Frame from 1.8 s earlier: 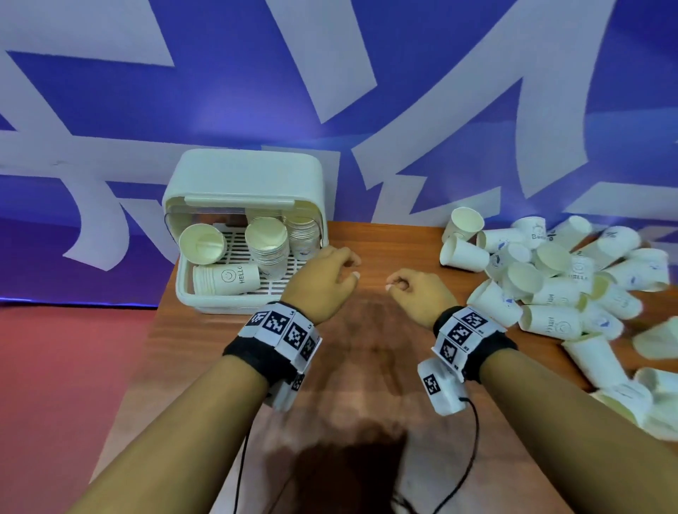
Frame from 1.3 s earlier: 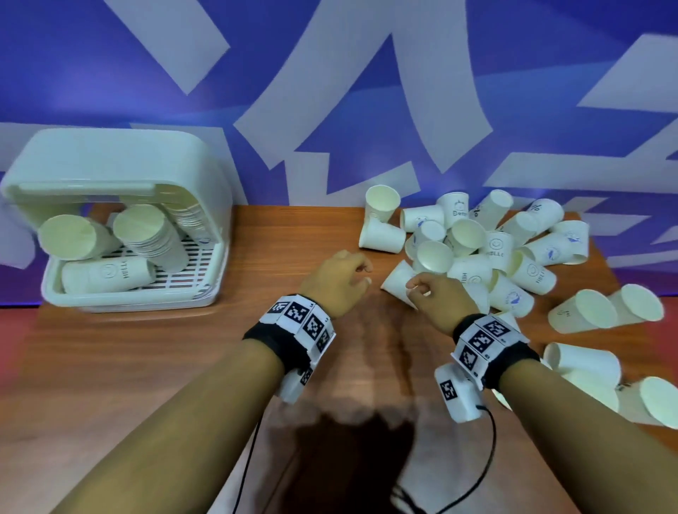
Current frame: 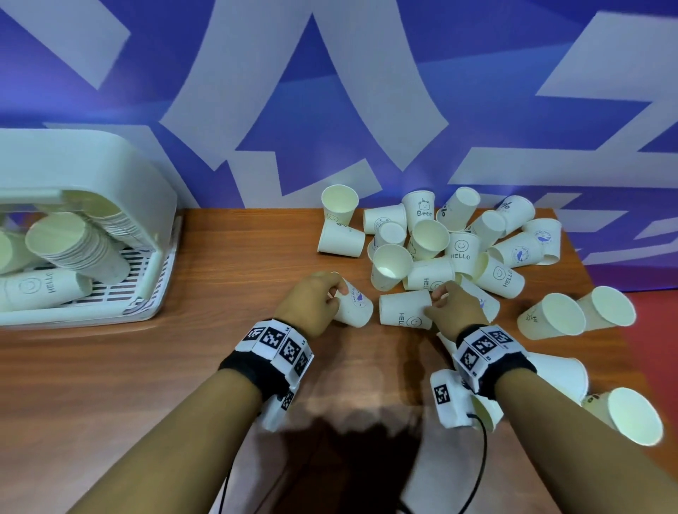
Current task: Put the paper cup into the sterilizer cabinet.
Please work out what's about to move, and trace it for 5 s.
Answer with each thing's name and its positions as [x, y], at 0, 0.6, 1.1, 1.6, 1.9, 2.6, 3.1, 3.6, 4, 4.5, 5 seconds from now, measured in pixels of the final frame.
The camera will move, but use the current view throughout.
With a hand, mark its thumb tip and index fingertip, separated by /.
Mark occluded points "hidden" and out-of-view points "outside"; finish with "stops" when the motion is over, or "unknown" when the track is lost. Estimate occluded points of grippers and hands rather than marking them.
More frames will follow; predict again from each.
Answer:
white paper cup with blue logo: [354, 304] [228, 314] [44, 334] [75, 249] [100, 252] [108, 277] [58, 291] hidden hidden hidden hidden
white HELLO paper cup: [405, 309] [323, 317] [177, 289] [168, 280] [173, 280] [158, 279] [104, 252] [110, 279] stops
left hand: [331, 297]/[344, 292] [208, 311]/[224, 296] [47, 290]/[54, 285] [67, 273]/[88, 261] [91, 292]/[106, 284] [104, 297]/[131, 285] [26, 291]/[43, 285] outside/[17, 283] [120, 272]/[138, 270] [351, 285]/[362, 267] [381, 285]/[388, 281]
right hand: [427, 306]/[434, 299] [334, 326]/[332, 324] [170, 297]/[157, 298] [153, 288]/[141, 283] [159, 287]/[147, 281] [136, 285]/[134, 281] [84, 272]/[80, 268] [90, 286]/[88, 276] [206, 297]/[210, 290] [407, 320]/[409, 312] [456, 281]/[462, 270]

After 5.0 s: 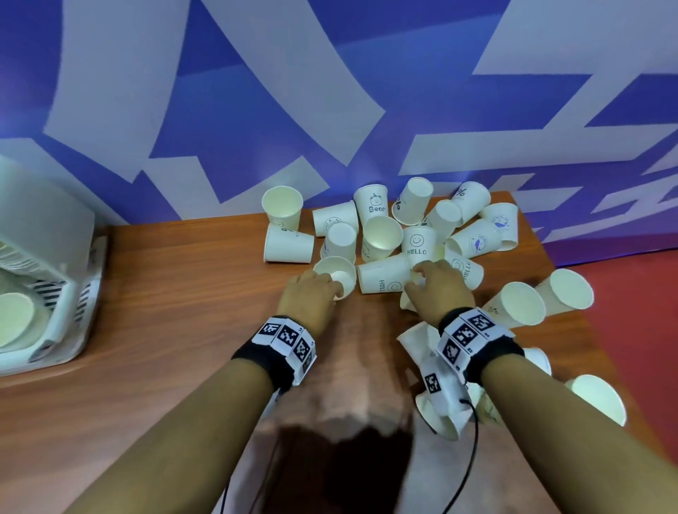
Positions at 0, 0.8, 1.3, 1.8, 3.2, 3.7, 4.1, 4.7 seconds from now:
white paper cup: [336, 276] [212, 306] [2, 341] outside outside hidden hidden hidden
white paper cup with dark print: [383, 274] [321, 294] [125, 319] [59, 313] [6, 292] [4, 315] stops
left hand: [331, 294]/[339, 288] [202, 321]/[205, 310] outside outside outside outside outside [284, 348]/[294, 343]
right hand: [410, 281]/[417, 268] [327, 294]/[333, 292] [89, 332]/[98, 317] [0, 327]/[11, 310] outside outside [124, 349]/[133, 338] [384, 374]/[384, 369]

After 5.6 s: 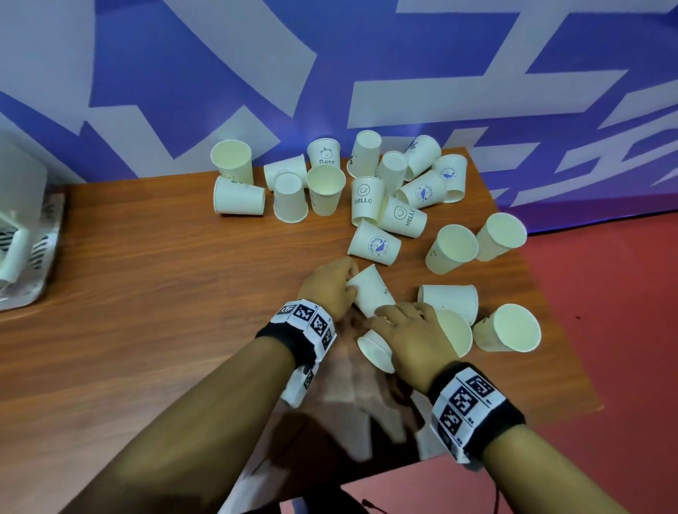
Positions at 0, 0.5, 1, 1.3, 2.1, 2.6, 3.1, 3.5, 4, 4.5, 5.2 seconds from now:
white paper cup: [371, 290] [338, 292] [231, 298] [145, 289] outside outside outside outside outside outside hidden
white paper cup with dark print: [377, 351] [365, 349] [309, 322] [247, 276] [5, 262] outside [5, 228] [8, 231] outside outside outside
left hand: [352, 289]/[357, 278] [317, 292]/[326, 281] [219, 294]/[224, 283] [129, 282]/[138, 270] outside outside outside outside outside outside outside
right hand: [405, 378]/[374, 333] [382, 354]/[352, 318] [304, 340]/[305, 316] [237, 292]/[247, 285] outside outside outside outside outside outside outside

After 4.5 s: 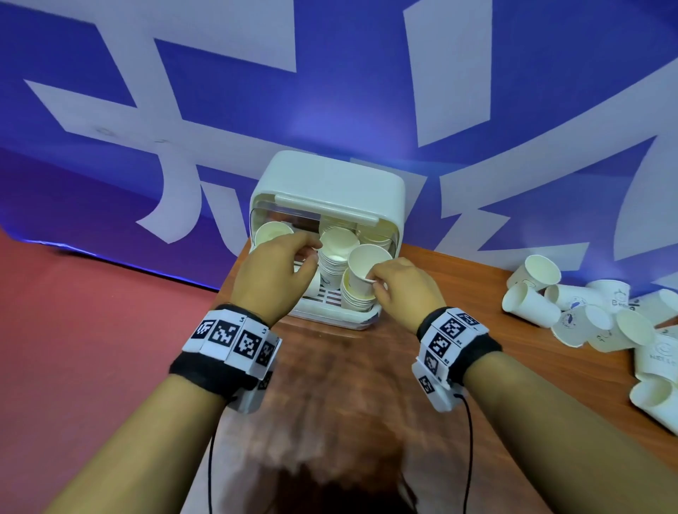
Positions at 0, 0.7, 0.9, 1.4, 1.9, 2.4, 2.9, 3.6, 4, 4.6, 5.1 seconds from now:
white paper cup with dark print: [366, 268] [366, 285] stops
white paper cup with blue logo: [657, 401] [657, 401] [657, 401] [657, 401] [657, 401] [657, 401] [671, 408] [671, 410] outside [654, 420] [554, 391]
white paper cup with dark print: outside outside outside outside outside outside outside outside outside outside [628, 433]
left hand: [313, 254]/[322, 245] [369, 280]/[378, 272] [423, 288]/[433, 283] [570, 354]/[580, 349] outside outside outside outside outside outside [570, 407]/[586, 366]
right hand: [379, 284]/[370, 281] [434, 308]/[424, 300] [481, 329]/[471, 321] [625, 412]/[612, 402] outside outside outside outside outside outside [649, 435]/[639, 432]

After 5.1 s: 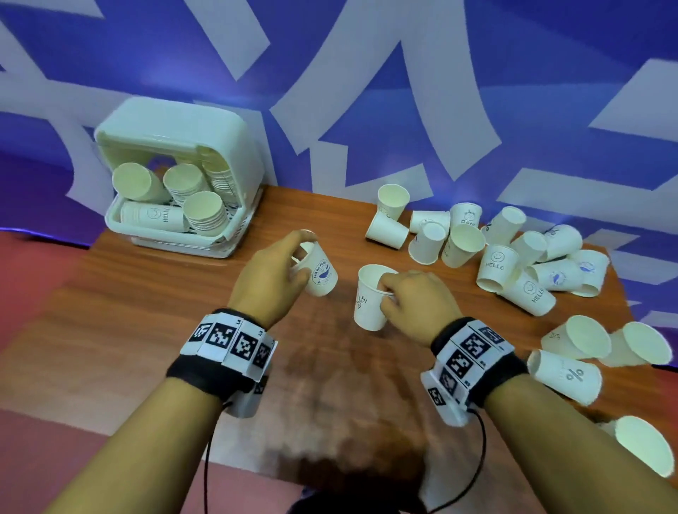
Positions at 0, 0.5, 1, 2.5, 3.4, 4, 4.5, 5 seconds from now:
white paper cup with blue logo: [317, 269] [258, 251] [184, 197] [160, 193] hidden hidden hidden hidden
white paper cup with dark print: [373, 297] [334, 273] [268, 242] [201, 175] [200, 205] stops
left hand: [305, 272]/[317, 236] [245, 254]/[259, 230] [177, 206]/[183, 199] [122, 186]/[135, 180] [131, 185]/[143, 179] [304, 202]/[313, 201] [366, 228]/[372, 224] [381, 238]/[383, 234]
right hand: [385, 295]/[382, 295] [345, 268]/[345, 270] [270, 237]/[273, 237] [191, 185]/[194, 185] [208, 202]/[209, 197] [350, 238]/[352, 236] [431, 239]/[427, 233] [450, 237]/[454, 233]

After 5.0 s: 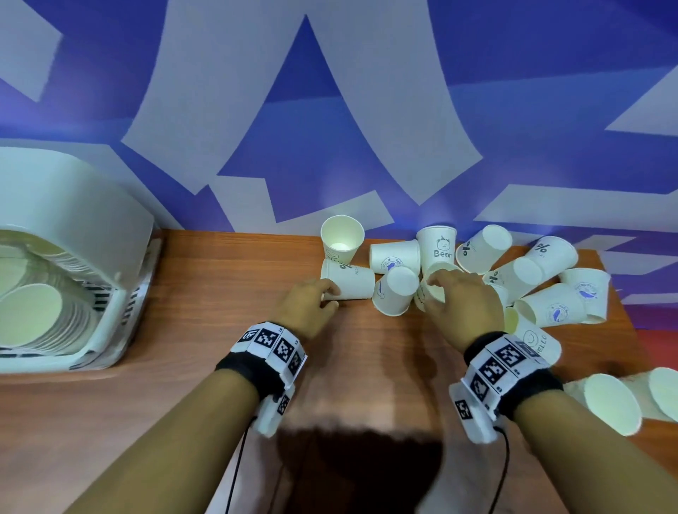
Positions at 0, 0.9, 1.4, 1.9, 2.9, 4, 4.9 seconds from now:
white paper cup: [347, 281] [330, 299] [220, 320] outside [49, 310] hidden hidden
white Bear paper cup: [433, 286] [425, 295] [312, 313] [135, 324] [69, 328] outside outside
left hand: [335, 300]/[338, 291] [320, 303]/[328, 289] [188, 352]/[197, 334] outside outside/[7, 322] outside [210, 316]/[226, 307]
right hand: [427, 293]/[431, 284] [438, 306]/[439, 299] [318, 332]/[321, 327] [130, 346]/[132, 345] [71, 344]/[80, 343] outside [311, 358]/[314, 346]

